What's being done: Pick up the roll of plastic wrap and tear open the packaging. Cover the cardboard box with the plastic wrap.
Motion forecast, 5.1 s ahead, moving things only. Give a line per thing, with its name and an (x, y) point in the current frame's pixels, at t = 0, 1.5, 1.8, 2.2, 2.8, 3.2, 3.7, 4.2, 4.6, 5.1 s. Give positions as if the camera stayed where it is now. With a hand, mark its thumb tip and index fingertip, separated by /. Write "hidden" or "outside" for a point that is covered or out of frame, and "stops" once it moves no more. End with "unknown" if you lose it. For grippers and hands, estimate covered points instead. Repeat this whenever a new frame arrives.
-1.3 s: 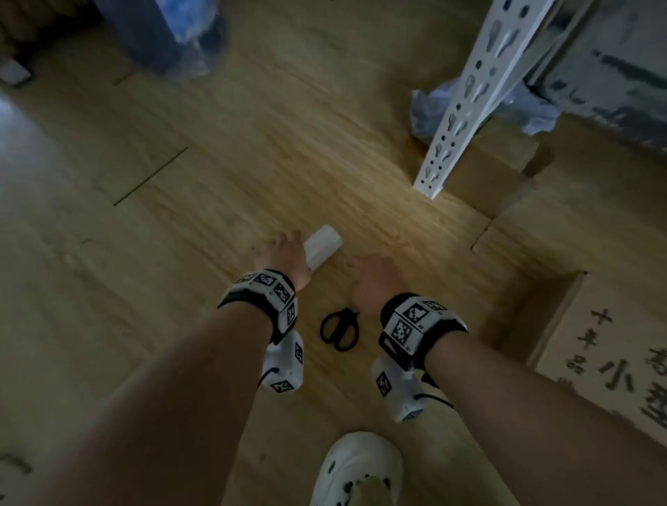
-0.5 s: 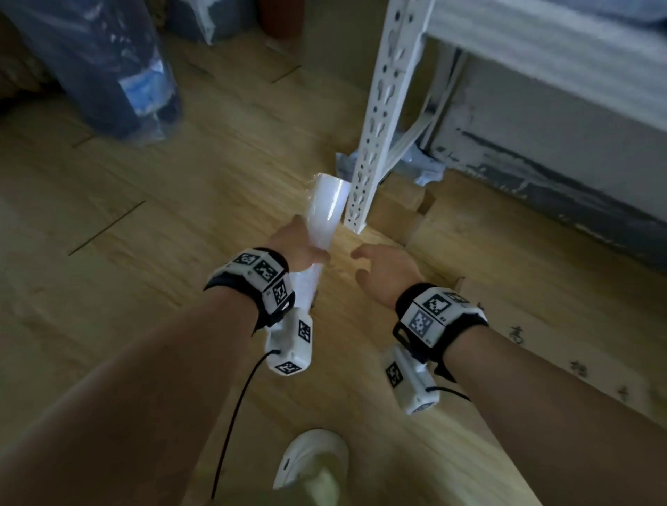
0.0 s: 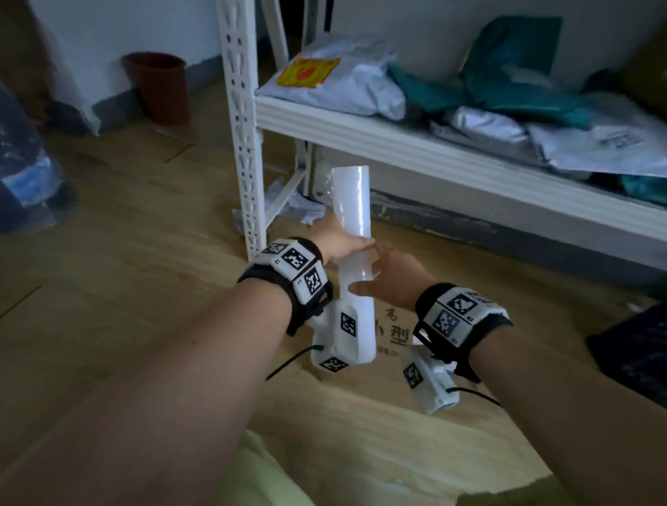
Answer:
white roll of plastic wrap: (355, 261) (393, 288) (387, 285) (385, 289) (390, 292) (382, 288) (361, 302) (350, 302) (346, 303) (354, 310)
left hand: (374, 241)/(359, 232) (404, 265)/(390, 255) (401, 257)/(386, 255) (401, 241)/(383, 255) (406, 251)/(400, 264) (389, 265)/(389, 269) (383, 289)/(369, 290) (371, 294)/(356, 292) (358, 297)/(355, 297) (365, 300)/(356, 301)
right hand: (349, 288)/(363, 247) (407, 273)/(410, 274) (411, 260)/(412, 263) (423, 248)/(422, 251) (441, 257)/(436, 259) (413, 273)/(412, 280) (424, 286)/(419, 292) (434, 294)/(428, 302) (432, 299)/(428, 307) (454, 308)/(447, 315)

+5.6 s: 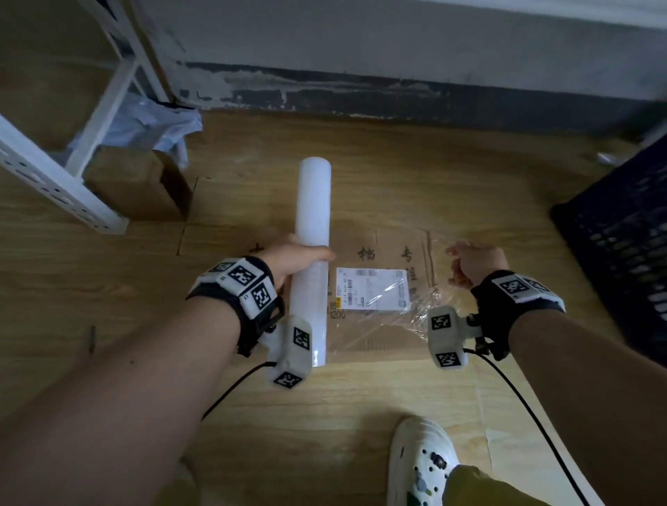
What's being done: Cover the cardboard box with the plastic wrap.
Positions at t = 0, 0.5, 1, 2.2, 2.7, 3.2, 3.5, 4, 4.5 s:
white roll of plastic wrap: (312, 262) (344, 273) (340, 274) (283, 268) (262, 268) (235, 267) (221, 269) (207, 275) (206, 282)
left hand: (336, 257)/(318, 248) (367, 266)/(348, 257) (363, 275)/(341, 264) (306, 268)/(278, 267) (292, 270)/(262, 260) (263, 268)/(242, 271) (236, 269)/(218, 272) (247, 273)/(212, 282) (189, 276)/(183, 288)
right hand: (457, 248)/(444, 256) (484, 277)/(486, 262) (414, 292)/(424, 256) (385, 269)/(399, 231) (327, 315)/(342, 245) (329, 314)/(342, 244) (328, 312)/(343, 244) (331, 312)/(345, 242) (334, 309)/(345, 240)

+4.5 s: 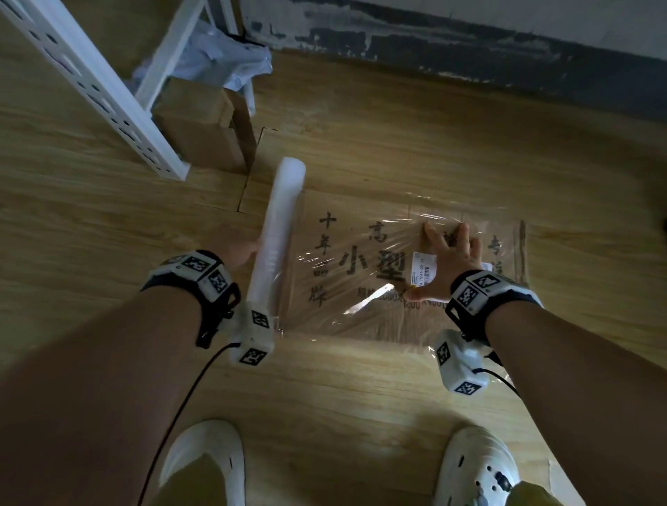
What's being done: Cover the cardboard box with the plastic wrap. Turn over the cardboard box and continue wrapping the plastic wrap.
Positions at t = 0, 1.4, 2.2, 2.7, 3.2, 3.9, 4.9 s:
white roll of plastic wrap: (272, 248) (280, 250) (282, 232) (323, 214) (398, 155) hidden (546, 249)
large printed cardboard box: (401, 268) (401, 268) (406, 264) (435, 247) (466, 229) (454, 207) (666, 205)
left hand: (255, 239)/(249, 252) (313, 243)/(299, 247) (293, 221)/(291, 228) (340, 193)/(347, 197) (419, 191)/(420, 189) (392, 176)/(402, 177) (581, 179)/(622, 170)
right hand: (407, 299)/(428, 223) (384, 264)/(365, 196) (389, 258)/(383, 194) (330, 212)/(406, 172) (423, 191)/(467, 173) (445, 172)/(462, 136) (623, 224)/outside

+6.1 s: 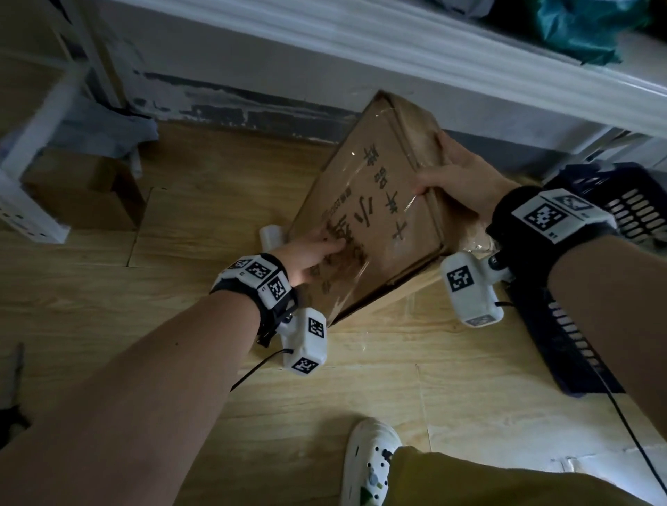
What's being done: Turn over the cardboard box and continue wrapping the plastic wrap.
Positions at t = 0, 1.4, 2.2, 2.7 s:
white roll of plastic wrap: (275, 242) (263, 267) (212, 321) (212, 321)
large printed cardboard box: (375, 209) (383, 198) (310, 190) (192, 190)
left hand: (349, 243)/(339, 234) (259, 287)/(249, 298) (251, 224)/(246, 233) (170, 73)/(195, 141)
right hand: (407, 186)/(424, 134) (441, 165)/(445, 149) (363, 143)/(394, 123) (224, 107)/(241, 135)

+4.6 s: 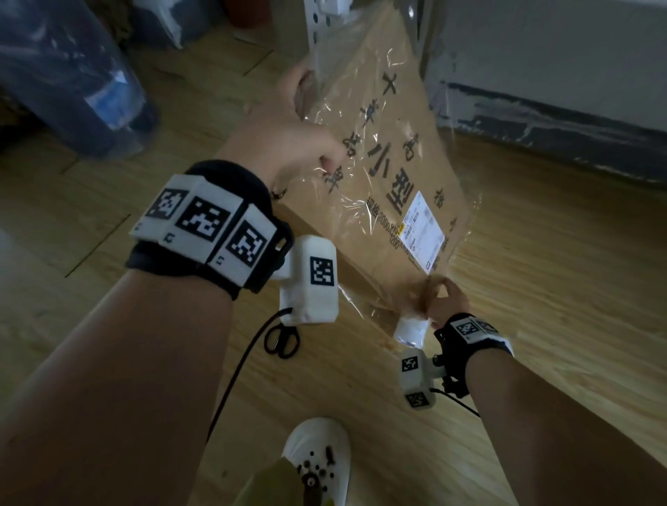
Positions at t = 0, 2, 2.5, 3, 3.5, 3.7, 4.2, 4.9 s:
white roll of plastic wrap: (415, 321) (607, 363) (616, 360) (628, 369) (651, 365) (657, 359) (644, 352) (621, 329)
large printed cardboard box: (375, 183) (508, 286) (499, 288) (500, 288) (510, 283) (509, 277) (503, 285) (485, 294)
left hand: (333, 169)/(308, 67) (400, 270)/(407, 270) (391, 279)/(398, 278) (389, 280)/(397, 278) (413, 277)/(405, 277) (396, 271)/(403, 268) (393, 277)/(402, 279) (391, 298)/(398, 290)
right hand: (434, 300)/(435, 278) (610, 403)/(622, 399) (615, 394)/(640, 387) (602, 394)/(610, 407) (608, 378)/(620, 385) (605, 361)/(622, 368) (597, 362)/(610, 356) (578, 343)/(618, 315)

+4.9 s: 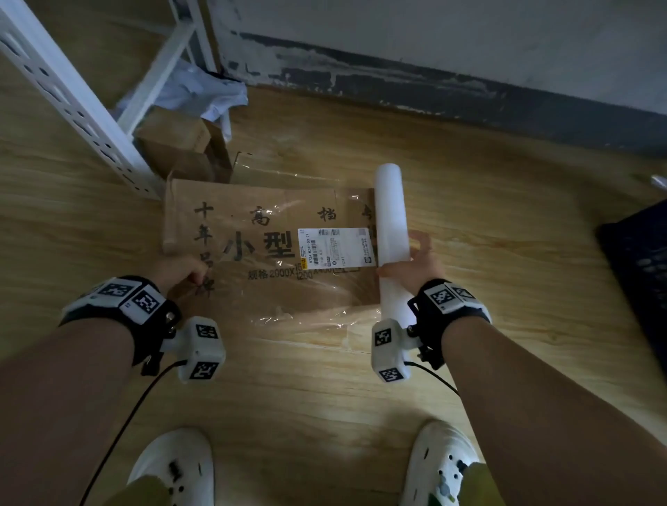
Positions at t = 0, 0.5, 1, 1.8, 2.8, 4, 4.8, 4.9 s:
white roll of plastic wrap: (394, 248) (401, 254) (400, 255) (394, 256) (367, 255) (413, 249) (371, 253) (377, 253)
large printed cardboard box: (279, 250) (296, 257) (315, 254) stops
left hand: (199, 282)/(196, 272) (225, 263)/(205, 244) (411, 244)/(393, 247) (414, 249)/(393, 247) (390, 250)/(366, 248) (358, 258)/(357, 267) (406, 233)/(380, 252) (420, 242)/(375, 247)
right hand: (380, 270)/(409, 235) (386, 268)/(414, 247) (419, 270)/(409, 247) (422, 291)/(401, 254) (418, 287)/(397, 253) (401, 259)/(413, 260) (397, 273)/(383, 249) (396, 289)/(380, 256)

